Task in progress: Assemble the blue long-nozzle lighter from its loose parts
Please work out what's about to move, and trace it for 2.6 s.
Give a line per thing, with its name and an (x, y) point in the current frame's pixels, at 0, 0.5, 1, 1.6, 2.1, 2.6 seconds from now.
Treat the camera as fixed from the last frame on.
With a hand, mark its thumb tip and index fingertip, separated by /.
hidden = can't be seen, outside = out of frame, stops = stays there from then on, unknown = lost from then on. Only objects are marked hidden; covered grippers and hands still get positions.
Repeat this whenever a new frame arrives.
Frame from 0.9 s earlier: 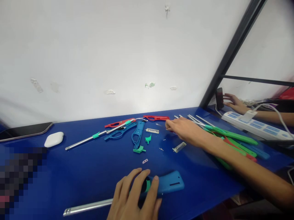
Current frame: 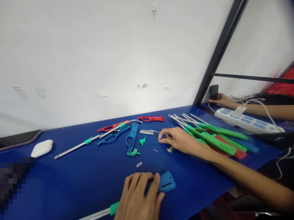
small screwdriver with red handle: (163, 133) (163, 134) (176, 154) (173, 156) (172, 163) (170, 162)
tiny silver screw: (159, 142) (162, 142) (170, 162) (167, 164) hidden hidden
right hand: (158, 142)/(158, 137) (158, 137)/(163, 144) (167, 161)/(171, 162) (165, 162)/(172, 168) (168, 179)/(178, 183) (168, 182)/(179, 181)

